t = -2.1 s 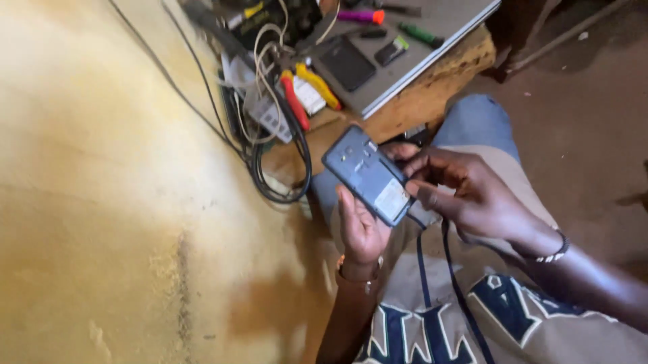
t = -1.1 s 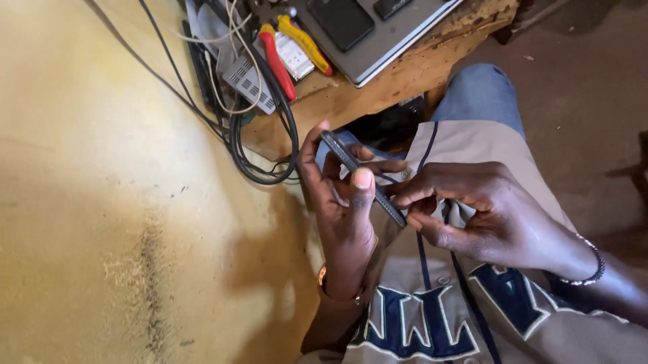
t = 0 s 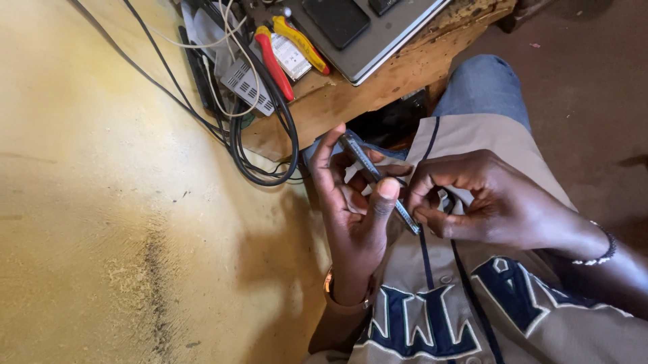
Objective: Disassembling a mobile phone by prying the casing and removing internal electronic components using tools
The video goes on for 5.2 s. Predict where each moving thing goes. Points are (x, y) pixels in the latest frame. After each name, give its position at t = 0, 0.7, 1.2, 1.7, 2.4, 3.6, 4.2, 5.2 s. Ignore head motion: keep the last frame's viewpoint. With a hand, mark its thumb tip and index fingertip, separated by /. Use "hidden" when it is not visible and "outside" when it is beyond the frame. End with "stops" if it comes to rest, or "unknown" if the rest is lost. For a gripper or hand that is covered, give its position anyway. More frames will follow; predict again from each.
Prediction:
dark smartphone with exposed back and white label: (381, 183) (377, 182) (385, 186) (382, 182) (381, 182) (397, 185) (399, 186) (413, 189)
left hand: (389, 182)/(340, 129) (385, 182)/(337, 129) (400, 186)/(347, 129) (398, 183)/(350, 128) (396, 181)/(347, 128) (407, 182)/(371, 122) (402, 186)/(366, 123) (445, 229)/(401, 126)
right hand: (411, 218)/(409, 220) (417, 228)/(410, 223) (424, 228)/(424, 229) (426, 226)/(422, 227) (423, 229)/(422, 226) (422, 219)/(448, 223) (411, 216)/(432, 231) (415, 208)/(438, 207)

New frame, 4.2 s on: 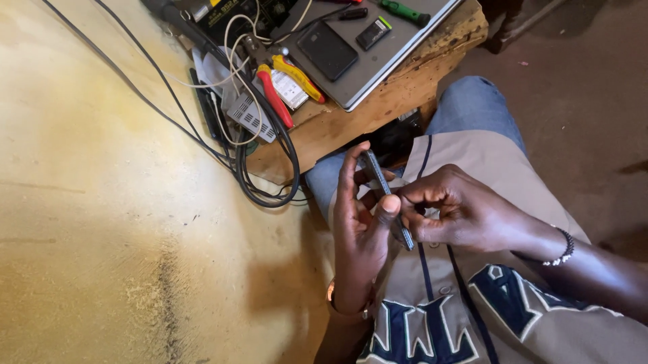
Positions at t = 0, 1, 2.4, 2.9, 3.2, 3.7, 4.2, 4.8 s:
dark smartphone with exposed back and white label: (388, 199) (400, 201) (411, 200) (414, 200) (412, 197) (401, 186) (399, 208) (401, 212)
left hand: (389, 199)/(356, 145) (429, 235)/(385, 146) (427, 225)/(383, 140) (432, 228)/(390, 144) (433, 227)/(393, 146) (423, 223)/(386, 143) (399, 214)/(390, 167) (391, 208)/(392, 172)
right hand: (401, 226)/(421, 240) (404, 219)/(425, 217) (414, 188)/(395, 154) (415, 187)/(404, 160) (418, 192)/(410, 162) (417, 201)/(407, 155) (417, 219)/(396, 194) (418, 222)/(398, 210)

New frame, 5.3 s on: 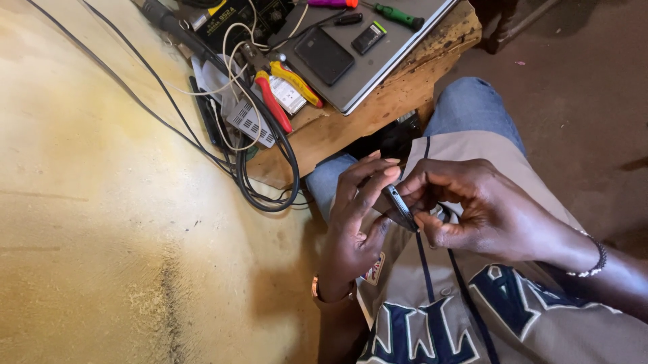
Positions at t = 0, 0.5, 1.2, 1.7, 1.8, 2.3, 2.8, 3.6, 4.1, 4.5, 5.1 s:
dark smartphone with exposed back and white label: (399, 207) (401, 212) (406, 214) (410, 216) (409, 215) (426, 213) (356, 181) (361, 190) (378, 199) (398, 207) (397, 208)
left hand: (385, 208)/(392, 169) (387, 216)/(395, 176) (393, 215)/(401, 174) (389, 221)/(402, 172) (386, 222)/(406, 172) (426, 236)/(413, 170) (350, 182)/(329, 142) (376, 203)/(308, 146) (368, 203)/(341, 148) (382, 201)/(374, 151) (388, 201)/(374, 153)
right hand: (413, 216)/(399, 213) (413, 223)/(389, 208) (411, 218)/(396, 207) (413, 223)/(399, 209) (413, 221)/(410, 213) (430, 198)/(407, 184) (403, 227)/(378, 192) (402, 222)/(391, 214) (403, 221)/(410, 224) (404, 202)/(404, 193) (404, 210)/(393, 194)

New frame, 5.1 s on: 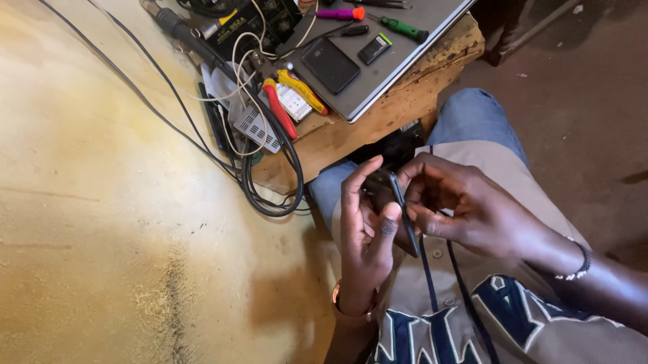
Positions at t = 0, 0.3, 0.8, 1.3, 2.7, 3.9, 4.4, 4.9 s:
dark smartphone with exposed back and white label: (399, 212) (386, 213) (347, 205) (364, 207) (389, 218) (386, 204) (384, 204) (381, 209)
left hand: (391, 206)/(378, 159) (376, 206)/(363, 159) (332, 186)/(325, 156) (357, 199)/(335, 162) (395, 216)/(377, 177) (409, 233)/(377, 167) (407, 231)/(377, 170) (397, 229)/(376, 185)
right hand: (406, 215)/(396, 199) (396, 241)/(383, 211) (382, 258)/(369, 224) (387, 228)/(369, 207) (413, 244)/(408, 235) (416, 235)/(407, 223) (412, 242)/(408, 227) (415, 244)/(408, 229)

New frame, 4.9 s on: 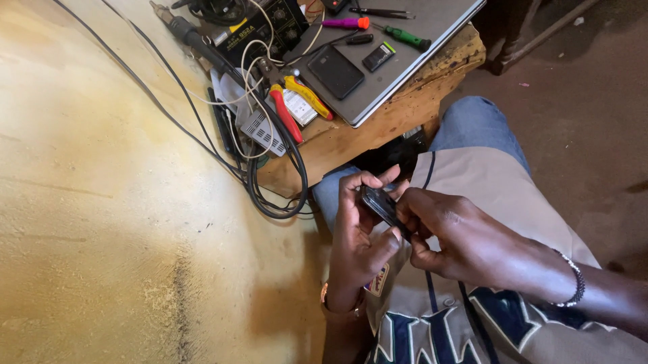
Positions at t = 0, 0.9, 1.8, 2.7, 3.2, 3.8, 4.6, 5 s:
dark smartphone with exposed back and white label: (385, 210) (376, 212) (381, 206) (368, 209) (353, 203) (355, 201) (363, 196) (366, 203)
left hand: (400, 228)/(380, 186) (376, 222)/(355, 186) (406, 225)/(374, 185) (371, 217)/(341, 181) (350, 217)/(323, 173) (368, 238)/(316, 158) (396, 220)/(318, 160) (393, 228)/(346, 172)
right hand: (417, 246)/(411, 230) (408, 221)/(395, 200) (400, 228)/(379, 195) (401, 231)/(381, 200) (394, 254)/(373, 215) (394, 261)/(377, 210) (402, 246)/(375, 204) (401, 234)/(386, 215)

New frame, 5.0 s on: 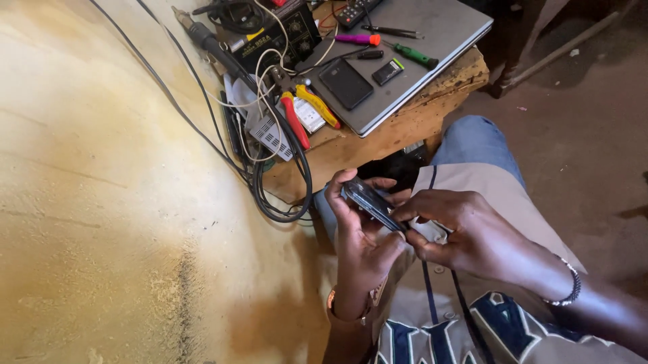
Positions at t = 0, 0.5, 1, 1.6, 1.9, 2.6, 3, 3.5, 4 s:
left hand: (399, 230)/(356, 175) (395, 226)/(360, 185) (403, 237)/(366, 183) (389, 239)/(361, 187) (387, 225)/(360, 182) (387, 226)/(346, 158) (381, 227)/(344, 160) (389, 227)/(341, 160) (399, 226)/(335, 161)

